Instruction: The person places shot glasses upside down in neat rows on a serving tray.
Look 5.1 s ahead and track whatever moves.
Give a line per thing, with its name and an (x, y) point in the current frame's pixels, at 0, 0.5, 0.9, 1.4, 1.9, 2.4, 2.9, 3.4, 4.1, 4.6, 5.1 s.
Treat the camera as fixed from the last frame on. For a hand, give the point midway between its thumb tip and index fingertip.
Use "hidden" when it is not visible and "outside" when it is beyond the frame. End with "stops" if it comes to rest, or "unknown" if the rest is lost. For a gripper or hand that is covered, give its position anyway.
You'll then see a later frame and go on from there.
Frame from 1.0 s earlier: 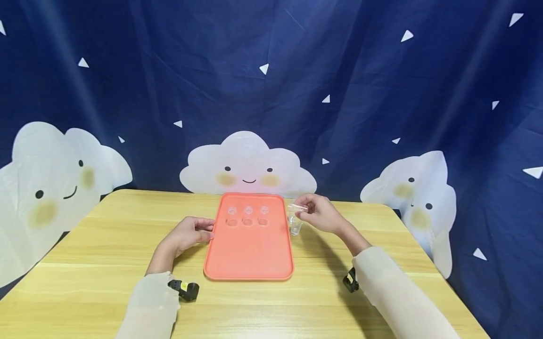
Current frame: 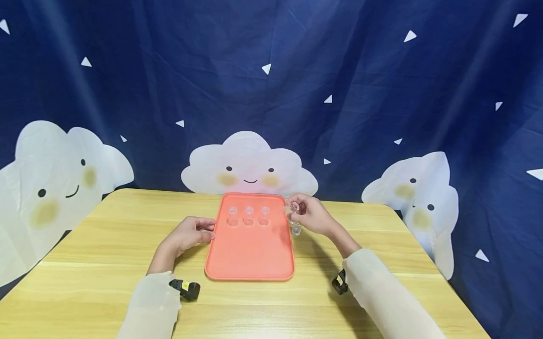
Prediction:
clear shot glass: (291, 209) (283, 210) (268, 212) (250, 220) (238, 227) (234, 229) stops
right hand: (287, 212) (280, 215) (265, 217) (248, 224) (234, 230) (232, 234) (228, 236) (234, 230) (261, 222) (283, 220) (297, 222)

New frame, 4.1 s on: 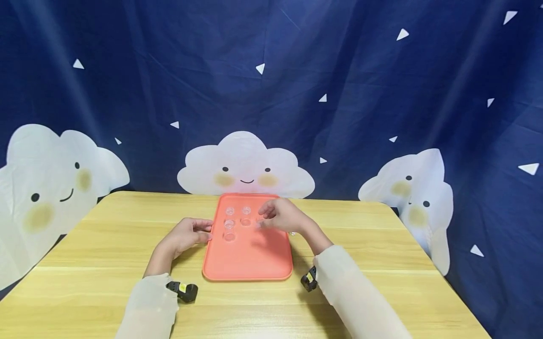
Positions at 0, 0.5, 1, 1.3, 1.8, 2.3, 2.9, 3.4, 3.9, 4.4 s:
clear shot glass: (293, 228) (293, 228) (293, 228) (293, 228) (293, 228) (294, 227) (295, 227) (296, 225) (300, 222) (301, 219)
right hand: (258, 222) (279, 219) (294, 221) (300, 221) (301, 224) (296, 229) (292, 231) (292, 230) (296, 226) (294, 224)

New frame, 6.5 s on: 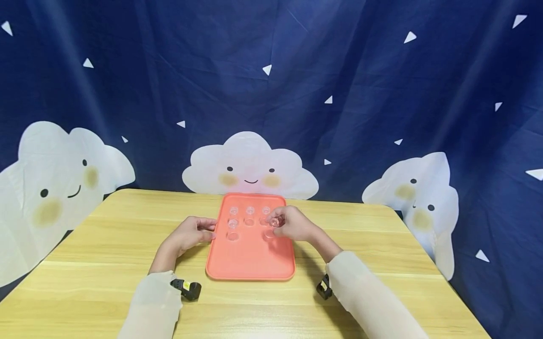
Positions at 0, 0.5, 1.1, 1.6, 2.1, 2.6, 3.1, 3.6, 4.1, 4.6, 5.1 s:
clear shot glass: (273, 227) (258, 229) (250, 230) stops
right hand: (269, 230) (255, 230) (247, 231) (247, 231) (247, 229) (261, 220) (279, 212) (287, 204) (295, 201) (296, 208) (294, 211)

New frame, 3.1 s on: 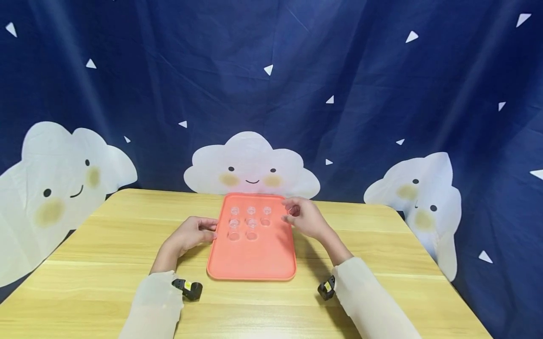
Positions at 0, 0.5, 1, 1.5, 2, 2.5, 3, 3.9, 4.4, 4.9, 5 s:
clear shot glass: (295, 217) (295, 217) (295, 217) (295, 217) (295, 217) (296, 216) (298, 216) (305, 211) (301, 210) (294, 213) (293, 214)
right hand: (281, 212) (288, 204) (297, 201) (297, 208) (295, 211) (294, 216) (294, 218) (294, 208) (294, 210) (291, 216) (290, 216)

